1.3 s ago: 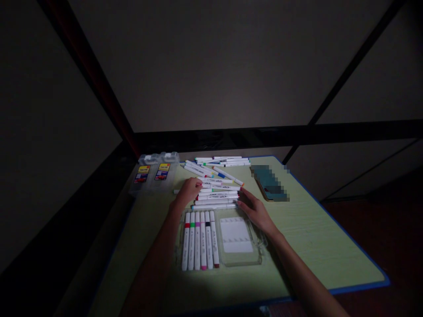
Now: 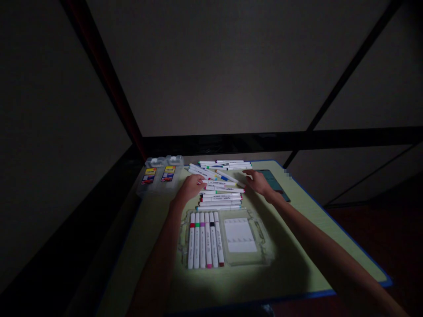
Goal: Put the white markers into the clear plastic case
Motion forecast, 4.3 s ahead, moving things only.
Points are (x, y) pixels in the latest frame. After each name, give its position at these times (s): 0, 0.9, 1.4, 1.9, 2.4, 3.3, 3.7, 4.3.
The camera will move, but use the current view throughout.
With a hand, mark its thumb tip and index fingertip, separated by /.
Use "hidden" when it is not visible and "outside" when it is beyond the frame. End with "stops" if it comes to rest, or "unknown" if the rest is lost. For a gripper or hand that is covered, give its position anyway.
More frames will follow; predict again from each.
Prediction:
white marker with dark ends: (239, 167) (236, 168) (236, 171) (237, 177) (240, 180) (238, 198) (243, 192) (242, 197)
left hand: (205, 185)/(206, 181) (205, 184)/(204, 179) (205, 185)/(205, 181) (206, 187)/(205, 182) (209, 187)/(208, 182) (220, 196)/(223, 197) (224, 208)/(226, 206) (228, 216)/(227, 214)
right hand: (248, 177)/(242, 172) (238, 175)/(238, 170) (238, 178)/(238, 173) (238, 181)/(239, 177) (246, 183)/(245, 184) (239, 202)/(240, 196) (246, 193)/(248, 188) (244, 195)/(242, 194)

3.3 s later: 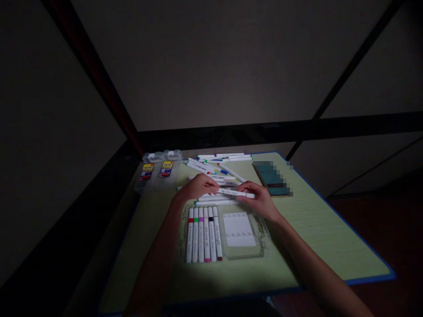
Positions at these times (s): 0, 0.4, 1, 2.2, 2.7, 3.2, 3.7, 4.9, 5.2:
white marker with dark ends: (236, 193) (240, 187) (239, 193) (233, 212) (226, 204) (223, 202) (223, 203) (228, 226) (229, 227)
left hand: (218, 191)/(221, 191) (223, 203)/(224, 201) (227, 210)/(226, 209) (235, 189)/(233, 188) (224, 180)/(223, 179) (220, 177)/(219, 177) (219, 179)/(217, 178) (223, 201)/(223, 201) (225, 204)/(225, 203)
right hand: (238, 196)/(239, 190) (245, 188)/(247, 182) (243, 189)/(241, 188) (232, 203)/(232, 203) (230, 224)/(233, 212) (228, 229)/(230, 219) (229, 227)/(236, 228) (234, 252)/(245, 257) (235, 255)/(246, 260)

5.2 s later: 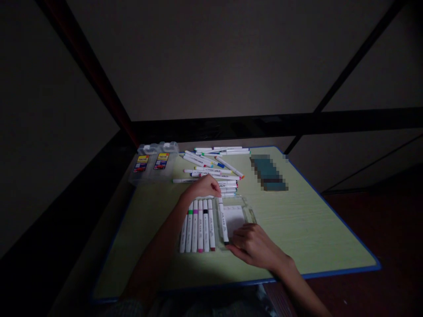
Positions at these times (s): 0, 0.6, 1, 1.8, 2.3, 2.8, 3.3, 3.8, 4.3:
right hand: (228, 246)/(239, 251) (225, 248)/(238, 251) (225, 247)/(237, 251) (227, 259)/(221, 236) (227, 257)/(219, 238) stops

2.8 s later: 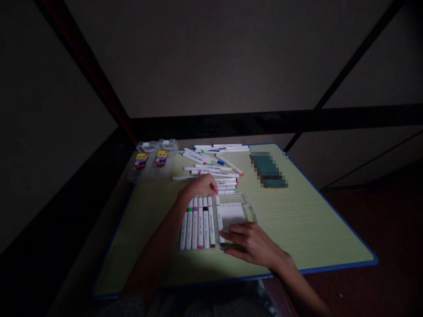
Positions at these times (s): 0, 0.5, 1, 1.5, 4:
left hand: (213, 195)/(217, 196) (213, 196)/(218, 198) (215, 199)/(217, 200) (215, 199)/(217, 199) (186, 185)/(191, 176)

